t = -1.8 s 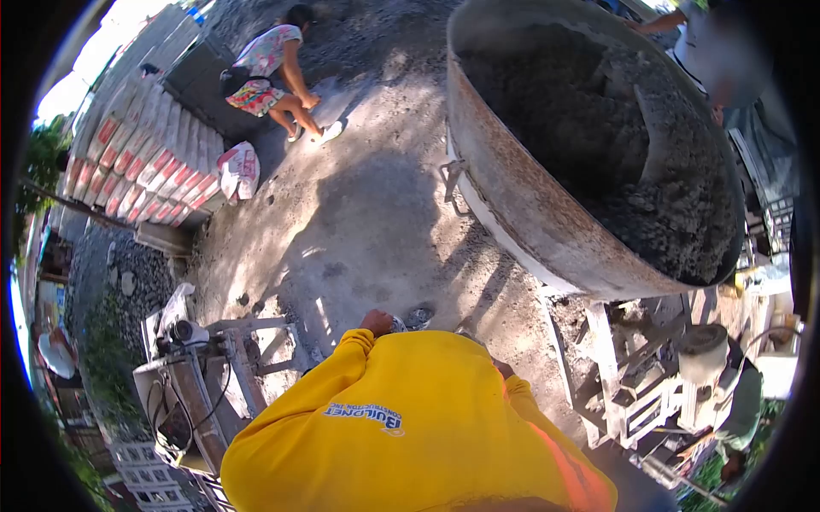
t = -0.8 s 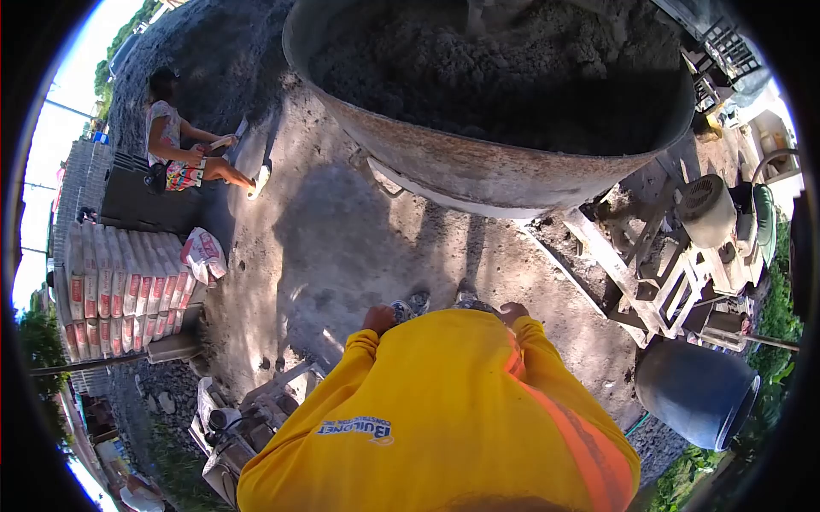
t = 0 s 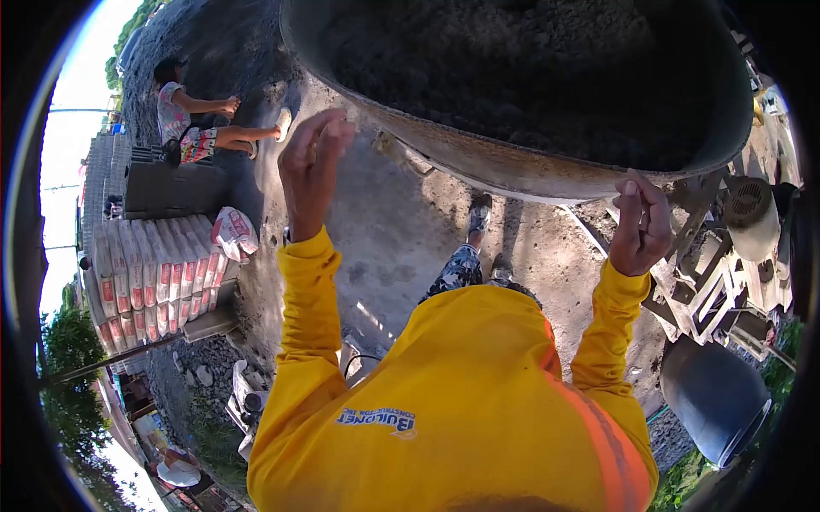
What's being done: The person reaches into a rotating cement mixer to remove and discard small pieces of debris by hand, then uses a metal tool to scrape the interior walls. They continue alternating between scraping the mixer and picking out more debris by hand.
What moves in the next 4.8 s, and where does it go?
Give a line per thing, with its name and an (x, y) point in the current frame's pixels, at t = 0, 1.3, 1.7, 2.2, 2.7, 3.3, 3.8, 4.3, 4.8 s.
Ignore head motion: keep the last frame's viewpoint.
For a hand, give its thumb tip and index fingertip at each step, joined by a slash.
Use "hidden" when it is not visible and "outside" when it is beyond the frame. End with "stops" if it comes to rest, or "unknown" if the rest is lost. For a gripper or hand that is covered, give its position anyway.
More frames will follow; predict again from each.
large flat gray stone: hidden hidden hidden (455, 91) (278, 88) (307, 242) (232, 95) (278, 44) (294, 42)
left hand: (335, 124)/(340, 111) (413, 102)/(429, 87) (462, 123)/(478, 125) (457, 100)/(478, 95) (263, 91)/(270, 71) (289, 239)/(299, 235) (223, 94)/(219, 86) (282, 41)/(270, 32) (297, 39)/(288, 28)
right hand: (632, 187)/(633, 173) (518, 118)/(525, 118) (524, 47)/(531, 42) (556, 104)/(563, 89) (484, 98)/(487, 89) (494, 107)/(496, 106) (518, 98)/(518, 96) (533, 88)/(536, 93) (527, 89)/(537, 97)

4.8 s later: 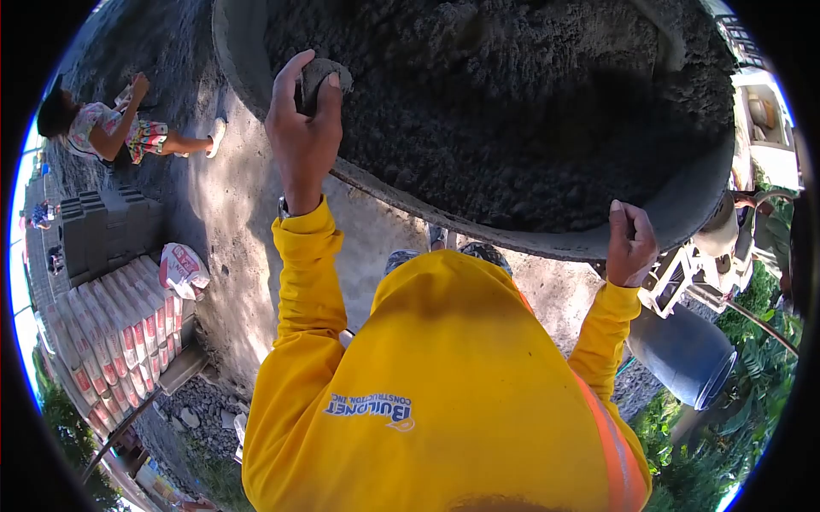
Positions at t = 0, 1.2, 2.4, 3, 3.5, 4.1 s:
large flat gray stone: (325, 82) (308, 77) (294, 84) (277, 90) (229, 95) (226, 212)
left hand: (331, 79)/(311, 55) (324, 77)/(296, 53) (304, 77)/(270, 57) (281, 83)/(256, 67) (217, 92)/(209, 79) (213, 202)/(217, 188)
right hand: (618, 204)/(621, 207) (562, 178)/(564, 167) (629, 187)/(629, 193) (626, 185)/(624, 191) (610, 165)/(612, 175) (528, 334)/(526, 326)

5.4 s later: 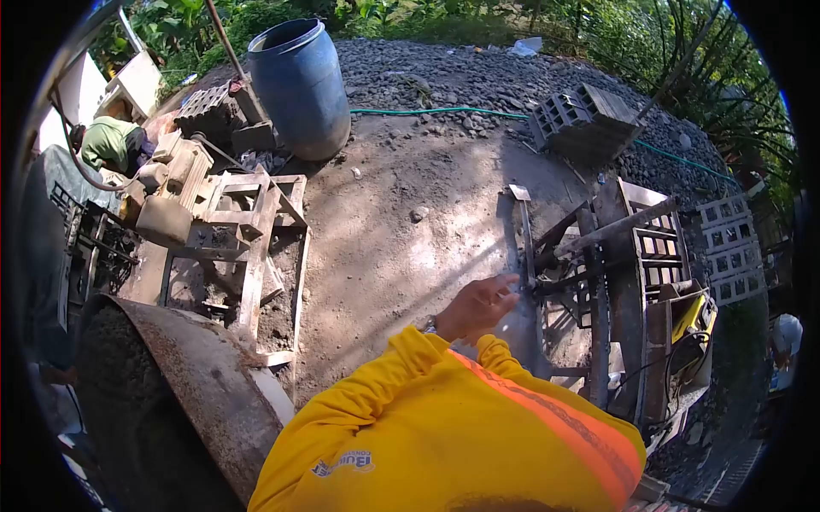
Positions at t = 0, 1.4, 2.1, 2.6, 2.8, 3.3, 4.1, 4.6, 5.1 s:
oval gray stone: hidden hidden hidden (197, 458) (189, 451) (175, 464) outside (373, 464) hidden
rough gray stone: hidden hidden hidden hidden hidden outside outside (340, 498) hidden
left hand: (515, 300)/(517, 280) outside outside outside outside outside outside (323, 497)/(330, 490) (733, 344)/(735, 303)
right hand: (456, 326)/(459, 328) (204, 453)/(197, 449) (231, 440)/(224, 442) (200, 459)/(198, 459) (191, 449)/(181, 451) (178, 465)/(166, 461) outside (368, 473)/(367, 463) (735, 326)/(732, 308)

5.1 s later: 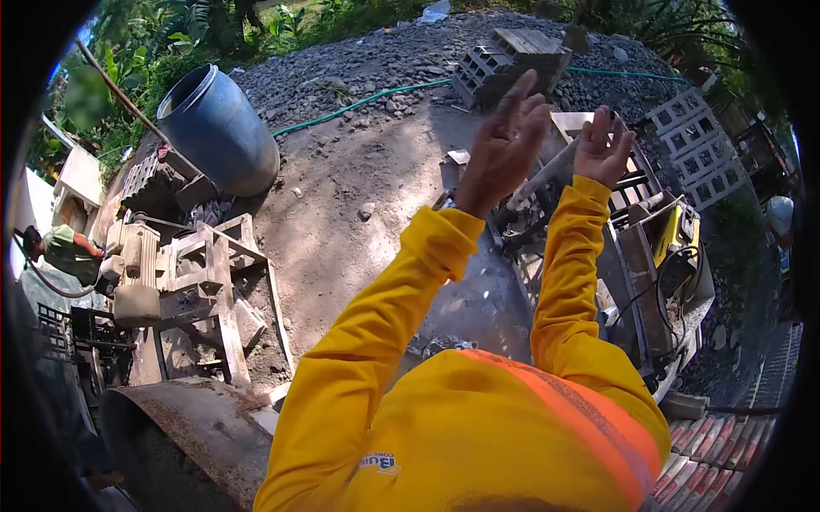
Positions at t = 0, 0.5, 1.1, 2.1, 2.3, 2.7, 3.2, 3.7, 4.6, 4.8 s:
small cement-coated stone: hidden hidden hidden hidden hidden hidden outside outside outside (266, 476)
left hand: (544, 114)/(530, 79) (355, 378)/(352, 381) outside outside outside outside outside outside outside (268, 475)/(261, 468)
right hand: (632, 135)/(619, 121) (477, 313)/(482, 303) (273, 330)/(279, 326) (205, 502)/(201, 501) (203, 500)/(201, 500) (201, 500)/(200, 501) (198, 498)/(197, 498) (198, 500)/(197, 500) (201, 463)/(203, 464) (311, 395)/(317, 391)

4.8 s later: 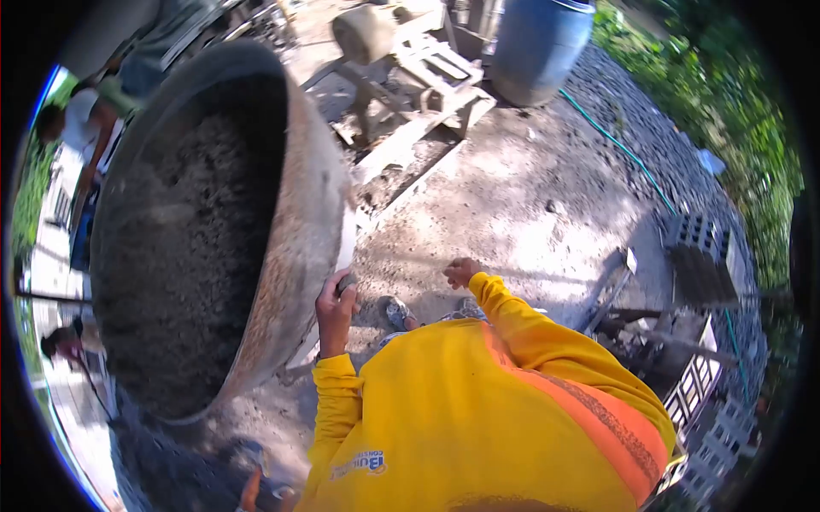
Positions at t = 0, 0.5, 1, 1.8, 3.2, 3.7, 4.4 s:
small cement-coated stone: (346, 284) (625, 246) hidden hidden hidden hidden hidden
left hand: (353, 287)/(349, 272) (608, 255)/(609, 245) (499, 283)/(501, 276) (159, 405)/(154, 397) (193, 353)/(190, 347) (204, 353)/(193, 345) (202, 350)/(193, 351)
right hand: (444, 271)/(445, 273) (551, 356)/(553, 355) (521, 323)/(522, 317) (229, 209)/(225, 204) (240, 230)/(241, 223) (281, 200)/(276, 194) (211, 255)/(210, 250)

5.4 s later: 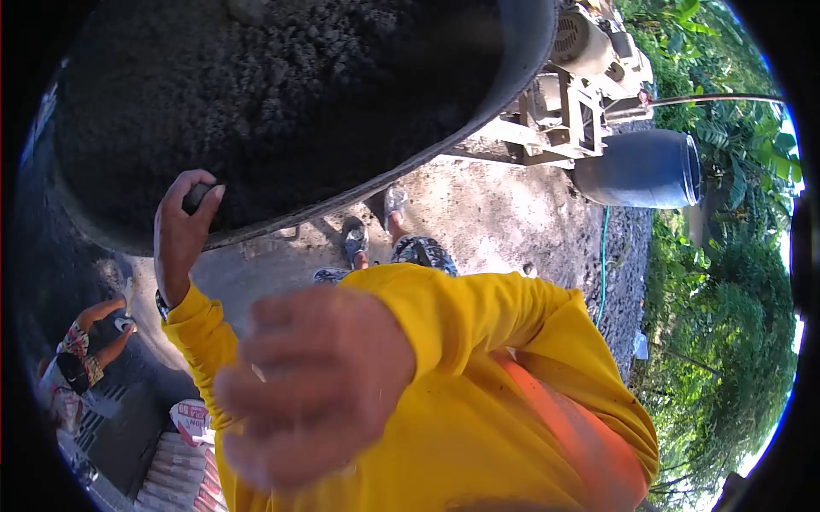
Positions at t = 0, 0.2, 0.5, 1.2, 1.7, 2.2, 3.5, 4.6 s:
small dark round stone: (200, 197) (212, 194) (214, 220) hidden hidden hidden hidden hidden
left hand: (215, 190)/(209, 182) (216, 193)/(222, 175) (231, 225)/(233, 197) (439, 278)/(439, 269) (591, 450)/(607, 433) (483, 290)/(484, 275) (96, 232)/(100, 208) (95, 230)/(102, 205)
right hand: (275, 433)/(246, 427) (356, 247)/(359, 229) (442, 247)/(449, 235) (473, 326)/(472, 326) (476, 357)/(472, 357) (482, 306)/(479, 306) (452, 81)/(455, 80) (449, 77)/(455, 77)

